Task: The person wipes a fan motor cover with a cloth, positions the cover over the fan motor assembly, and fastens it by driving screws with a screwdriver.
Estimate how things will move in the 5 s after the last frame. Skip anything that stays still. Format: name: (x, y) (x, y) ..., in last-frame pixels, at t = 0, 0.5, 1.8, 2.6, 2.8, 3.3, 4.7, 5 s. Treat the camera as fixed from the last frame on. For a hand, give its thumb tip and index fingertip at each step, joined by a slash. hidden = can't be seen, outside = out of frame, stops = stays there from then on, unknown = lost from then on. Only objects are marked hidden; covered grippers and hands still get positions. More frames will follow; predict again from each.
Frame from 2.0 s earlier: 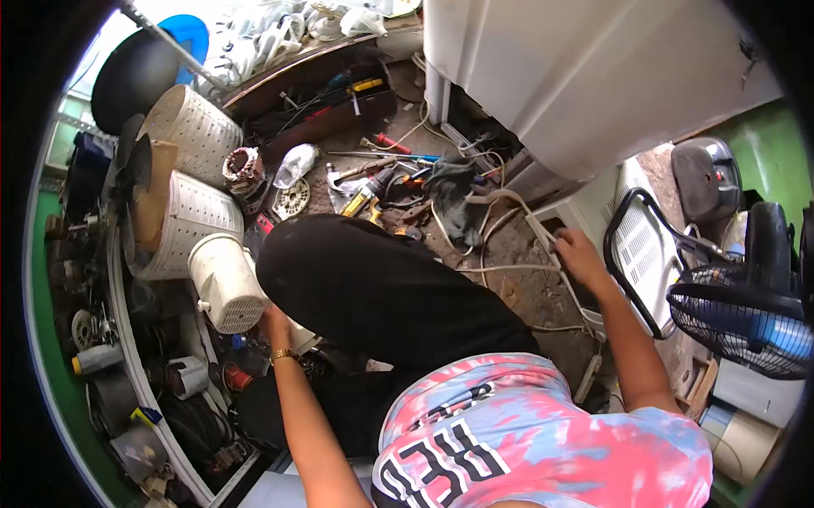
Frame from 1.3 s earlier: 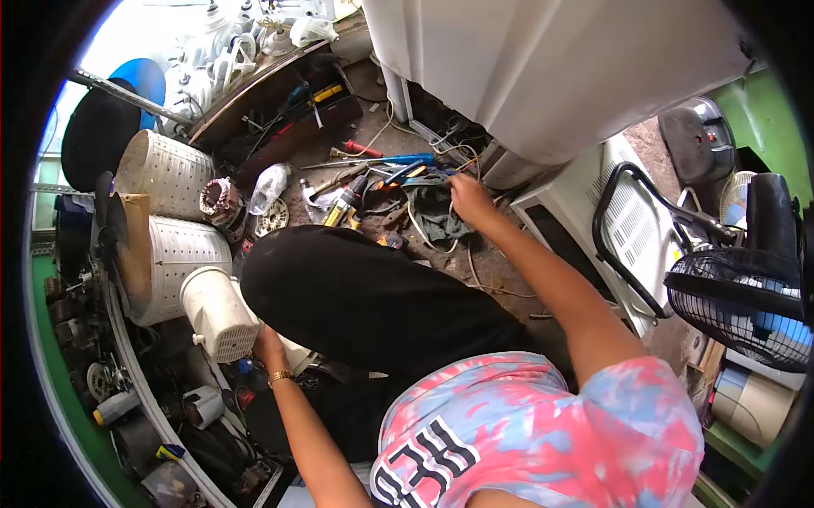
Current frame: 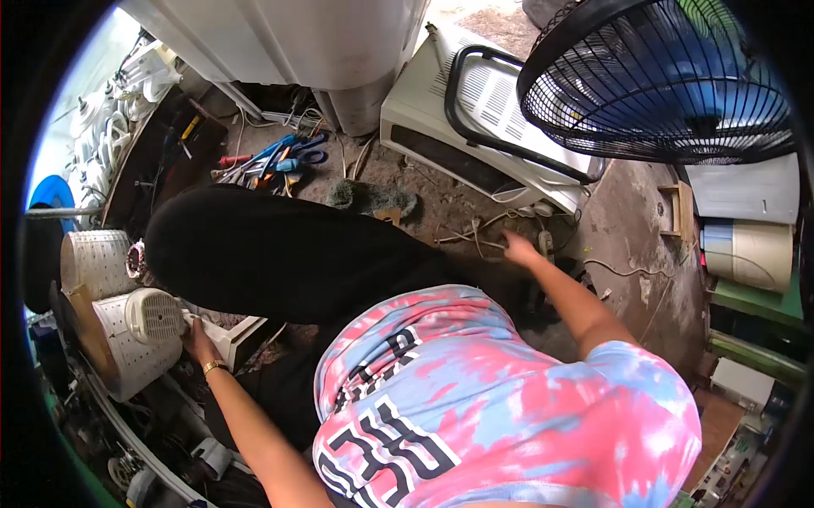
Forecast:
cream plastic fan motor cover: (153, 316) (155, 333) (162, 343) (167, 342) (168, 343) (170, 343) (166, 358) (165, 359)
fan motor assembly with cream mount: (219, 333) (222, 344) (229, 351) (233, 351) (233, 351) (232, 351) (221, 348) (220, 348)
beige power cord: (473, 239) (461, 236) (489, 222) hidden hidden hidden hidden hidden
small cream oscillation knob: hidden hidden hidden (157, 358) (161, 362) (164, 362) (152, 380) (151, 381)
left hand: (196, 316)/(189, 318) (201, 325)/(196, 329) (204, 336)/(190, 340) (205, 335)/(197, 346) stops
right hand: (502, 246)/(501, 233) (469, 230)/(479, 227) (547, 260)/(558, 253) (539, 248)/(546, 243) (411, 198)/(411, 186) (162, 301)/(164, 305) (244, 307)/(238, 301) (244, 306)/(237, 300)

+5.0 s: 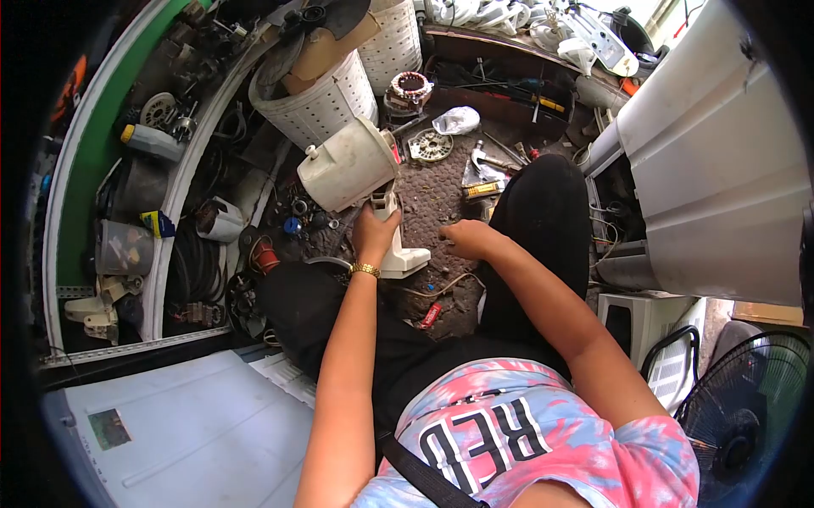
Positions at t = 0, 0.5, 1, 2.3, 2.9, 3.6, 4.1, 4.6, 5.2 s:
cream plastic fan motor cover: (347, 165) (347, 166) (348, 166) (360, 170) (368, 170) (374, 170) stops
small cream oscillation knob: (312, 151) (311, 151) (311, 152) (326, 167) (340, 169) (352, 168) (358, 165) stops

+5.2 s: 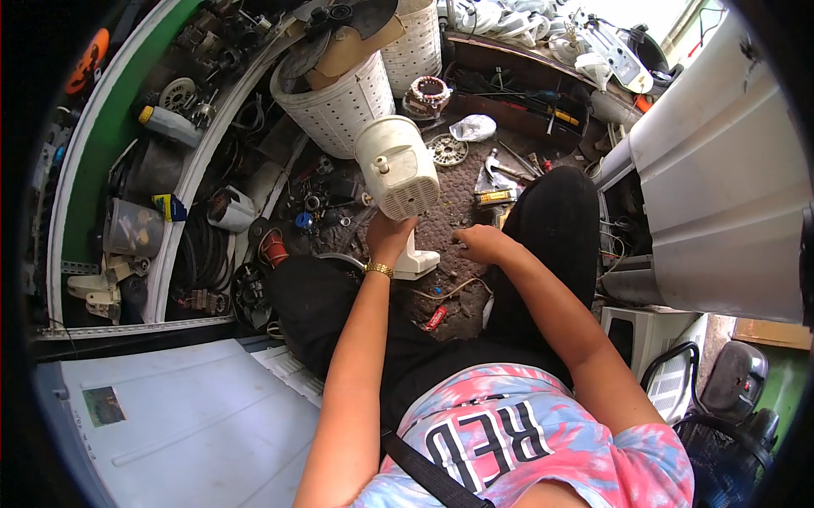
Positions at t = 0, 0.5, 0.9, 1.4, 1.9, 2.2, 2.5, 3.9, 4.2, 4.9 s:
cream plastic fan motor cover: (398, 168) (398, 168) (399, 168) (397, 168) (392, 168) (389, 170) (386, 170) (358, 168) (367, 160) (365, 165)
small cream oscillation knob: (382, 164) (383, 164) (383, 164) (380, 163) (369, 166) (362, 166) (356, 166) (322, 152) hidden hidden
left hand: (416, 214)/(402, 208) (417, 215)/(402, 208) (416, 215)/(402, 208) (416, 215)/(403, 210) (418, 215)/(401, 208) (418, 215)/(396, 209) (420, 214)/(392, 211) (412, 215)/(387, 210) (415, 207)/(394, 192) (414, 214)/(401, 210)
right hand: (460, 256)/(459, 242) (460, 256)/(457, 242) (460, 257)/(458, 242) (460, 257)/(460, 242) (460, 257)/(458, 242) (461, 257)/(458, 242) (461, 257)/(458, 241) (487, 231)/(487, 217) (606, 402)/(603, 402) (546, 469)/(548, 470)

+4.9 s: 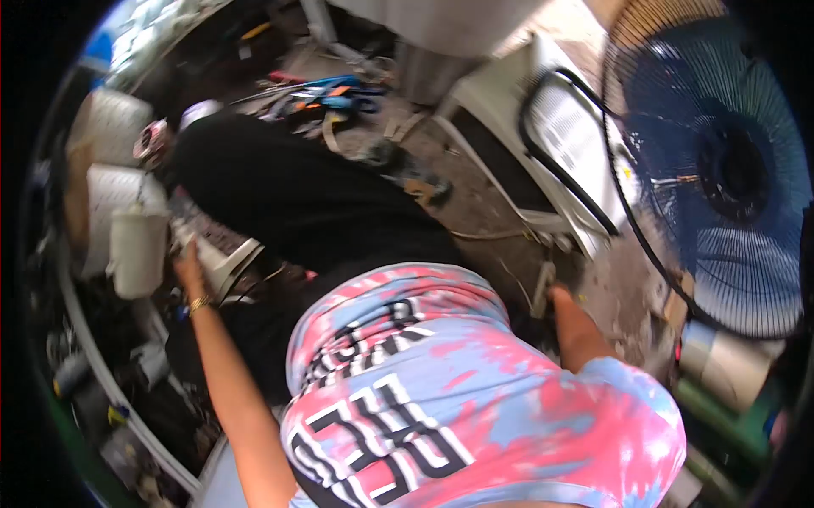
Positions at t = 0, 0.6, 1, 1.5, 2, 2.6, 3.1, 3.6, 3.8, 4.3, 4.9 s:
cream plastic fan motor cover: (139, 251) (154, 252) (152, 249) (165, 243) (172, 241) (187, 231) (155, 243) (168, 242) (165, 261) (177, 287) (152, 263)
fan motor assembly with cream mount: (207, 258) (223, 267) (222, 265) (235, 268) (242, 263) (232, 279) (171, 309) (143, 222) (134, 241) (151, 261) (189, 253)
small cream oscillation knob: hidden (135, 279) (135, 272) (156, 264) (168, 261) (163, 281) (190, 250) (193, 261) (121, 177) (246, 132) (221, 160)
left hand: (194, 236)/(193, 241) (205, 242)/(192, 251) (201, 237)/(209, 239) (208, 240)/(194, 248) (213, 238)/(197, 242) (224, 259)/(197, 252) (213, 260)/(138, 256) (202, 248)/(159, 244) (199, 264)/(161, 263) (166, 264)/(141, 247) (118, 262)/(128, 262)
right hand: (546, 293)/(551, 291) (524, 273)/(525, 269) (519, 263)/(520, 257) (515, 258)/(516, 251) (503, 247)/(502, 240) (164, 291)/(150, 282) (190, 266)/(174, 256) (193, 285)/(178, 277) (121, 197)/(104, 192) (242, 146)/(242, 136) (236, 117)/(234, 111)

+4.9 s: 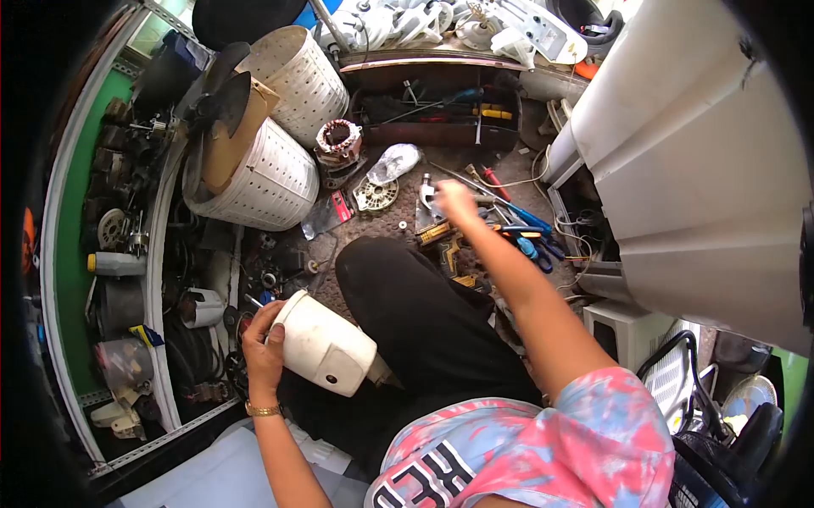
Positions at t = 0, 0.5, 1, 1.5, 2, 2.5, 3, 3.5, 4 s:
cream plastic fan motor cover: (326, 345) (305, 298) (289, 293) (280, 300) (281, 301) (286, 308) (288, 302) (290, 322) (289, 325)
fan motor assembly with cream mount: (378, 371) (355, 345) (341, 339) (334, 340) (334, 342) (337, 351) (337, 347) (343, 359) (343, 362)
long blue-handled screwdriver: (499, 201) (488, 190) (469, 274) (423, 376) (410, 373) (428, 377) (425, 358) (449, 356) (450, 354)
left hand: (287, 324)/(285, 307) (260, 255)/(278, 265) (244, 259)/(264, 266) (232, 273)/(255, 274) (232, 274)/(253, 274) (236, 283)/(253, 281) (234, 282)/(252, 279) (231, 307)/(249, 301) (231, 310)/(248, 303)
right hand: (440, 197)/(440, 189) (526, 210)/(530, 199) (518, 342)/(513, 310) (506, 444)/(496, 422) (493, 440)/(482, 418) (509, 444)/(505, 420) (509, 413)/(519, 397) (489, 389)/(498, 370) (462, 380)/(470, 366)

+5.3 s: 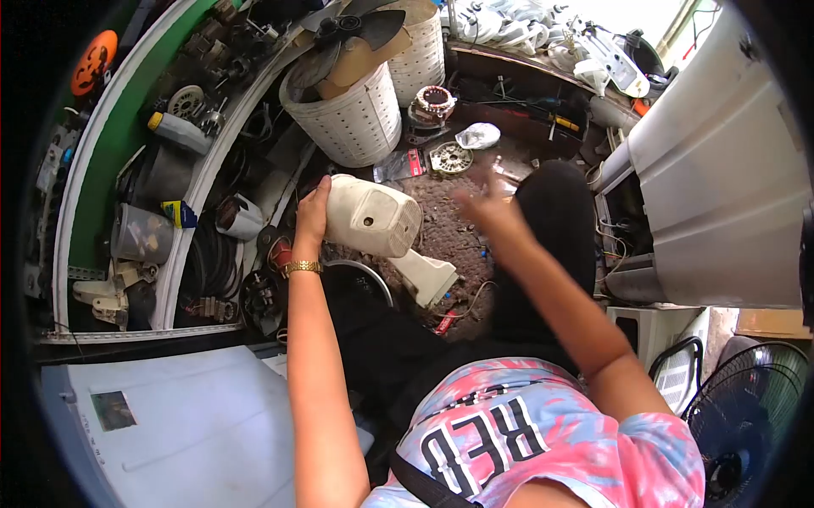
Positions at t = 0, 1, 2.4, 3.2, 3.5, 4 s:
cream plastic fan motor cover: (373, 216) (503, 182) (410, 185) stops
fan motor assembly with cream mount: (413, 267) (387, 243) (360, 234) (333, 282) (341, 291) (341, 284)
left hand: (326, 176)/(337, 186) (316, 179)/(331, 187) (296, 188)/(307, 195) (216, 280)/(246, 259) (225, 290)/(253, 267) (230, 289)/(260, 262)
right hand: (462, 184)/(482, 161) (541, 178)/(510, 164) (434, 190)/(442, 176) (418, 345)/(380, 288) (425, 356)/(388, 302) (421, 351)/(385, 303)

